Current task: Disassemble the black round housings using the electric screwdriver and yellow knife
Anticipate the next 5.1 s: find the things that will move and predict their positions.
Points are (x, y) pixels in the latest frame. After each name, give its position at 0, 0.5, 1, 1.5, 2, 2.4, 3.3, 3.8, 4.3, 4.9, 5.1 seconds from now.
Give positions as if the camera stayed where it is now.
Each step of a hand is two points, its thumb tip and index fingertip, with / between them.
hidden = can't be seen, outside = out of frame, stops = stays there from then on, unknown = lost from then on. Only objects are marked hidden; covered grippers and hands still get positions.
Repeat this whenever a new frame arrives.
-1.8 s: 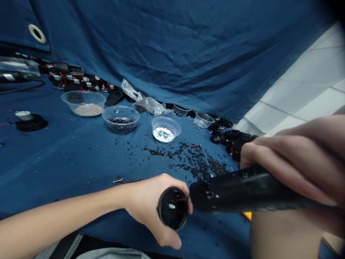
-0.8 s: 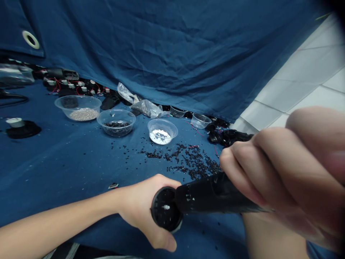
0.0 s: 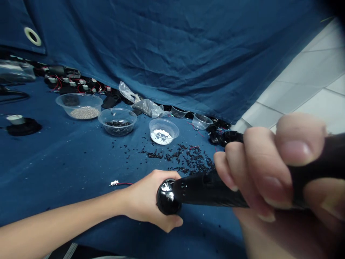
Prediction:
black electric screwdriver: hidden hidden hidden hidden hidden hidden (283, 159) (272, 146) (286, 148) (308, 152) hidden
black round housing with motor: (169, 197) (169, 198) (169, 196) (168, 197) (167, 195) (167, 194) (167, 196) (167, 190) (166, 193) (166, 189) (169, 197)
left hand: (181, 228)/(179, 197) (178, 226)/(179, 198) (175, 223)/(176, 197) (176, 221)/(174, 198) (175, 220)/(175, 196) (177, 219)/(175, 197) (176, 218)/(175, 197) (178, 211)/(177, 188) (178, 216)/(174, 196) (175, 204)/(173, 190) (177, 213)/(178, 195)

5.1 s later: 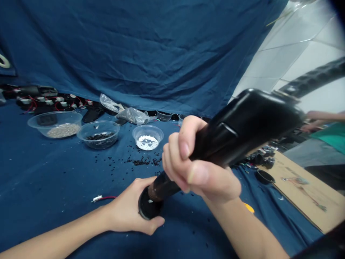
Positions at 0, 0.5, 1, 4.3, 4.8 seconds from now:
black electric screwdriver: (213, 149) (197, 140) (206, 144) (176, 187) (176, 187)
black round housing with motor: (150, 203) (140, 189) (146, 190) hidden hidden
small silver motor with red wires: hidden hidden hidden outside (149, 189)
left hand: (158, 217)/(159, 199) (157, 194)/(154, 187) (158, 202)/(156, 191) (150, 141)/(148, 139) (145, 152)/(142, 153)
right hand: (170, 163)/(184, 154) (177, 119)/(192, 150) (172, 134)/(185, 151) outside/(338, 148) (144, 186)/(144, 185)

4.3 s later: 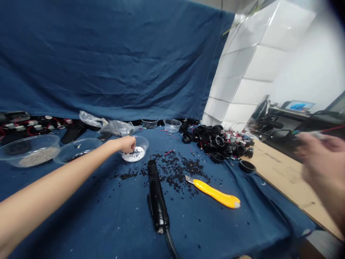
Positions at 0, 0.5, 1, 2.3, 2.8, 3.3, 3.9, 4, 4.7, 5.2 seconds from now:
small silver motor with red wires: (317, 136) (134, 205) (139, 199) (136, 203) (136, 207) (136, 208) (136, 207) (135, 208) (135, 205) (133, 208)
small white plastic piece: hidden (127, 167) (125, 201) (127, 210) hidden hidden hidden hidden hidden hidden
left hand: (138, 153)/(137, 151) (130, 167)/(128, 169) (127, 198)/(126, 197) (131, 211)/(132, 195) (127, 215)/(133, 200) (125, 218)/(136, 206) (128, 216)/(134, 208) (128, 216)/(133, 208) (130, 214)/(133, 211) (125, 215)/(131, 203)
right hand: (300, 132)/(293, 134) (125, 204)/(131, 201) (131, 201)/(139, 196) (129, 208)/(131, 201) (128, 211)/(128, 217) (130, 214)/(135, 211) (128, 213)/(134, 208) (128, 213)/(134, 209) (128, 213)/(137, 201) (130, 222)/(134, 209)

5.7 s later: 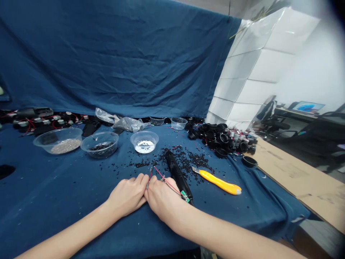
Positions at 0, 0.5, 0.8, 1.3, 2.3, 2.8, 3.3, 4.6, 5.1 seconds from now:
left hand: (144, 190)/(146, 183) (140, 190)/(142, 185) (143, 191)/(145, 184) (145, 190)/(145, 183) (147, 191)/(142, 184) (147, 193)/(141, 187) (148, 192)/(143, 184) (152, 193)/(145, 185) (148, 192)/(144, 189)
right hand: (154, 199)/(156, 195) (150, 199)/(153, 194) (154, 199)/(156, 195) (153, 199)/(155, 193) (151, 198)/(154, 192) (150, 198)/(152, 191) (150, 199)/(150, 190) (151, 197)/(155, 189) (156, 198)/(156, 190)

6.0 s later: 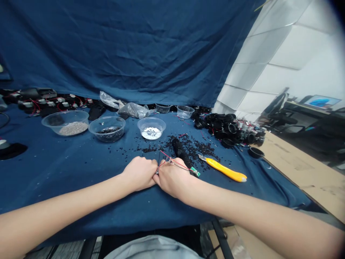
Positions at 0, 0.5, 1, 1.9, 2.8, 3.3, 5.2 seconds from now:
left hand: (156, 174)/(151, 170) (154, 173)/(149, 170) (153, 172)/(150, 169) (153, 171)/(150, 169) (151, 171)/(148, 170) (154, 170)/(152, 171) (199, 120)/(197, 119)

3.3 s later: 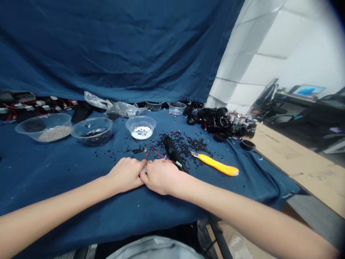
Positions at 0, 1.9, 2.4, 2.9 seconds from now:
small silver motor with red wires: (145, 169) hidden (191, 177) (168, 171)
small white plastic piece: hidden hidden (177, 176) (157, 169)
black round housing: hidden (187, 118) (164, 168) (154, 170)
left hand: (144, 173)/(142, 173) (190, 116)/(188, 115) (162, 156)/(167, 169) (153, 156)/(170, 164)

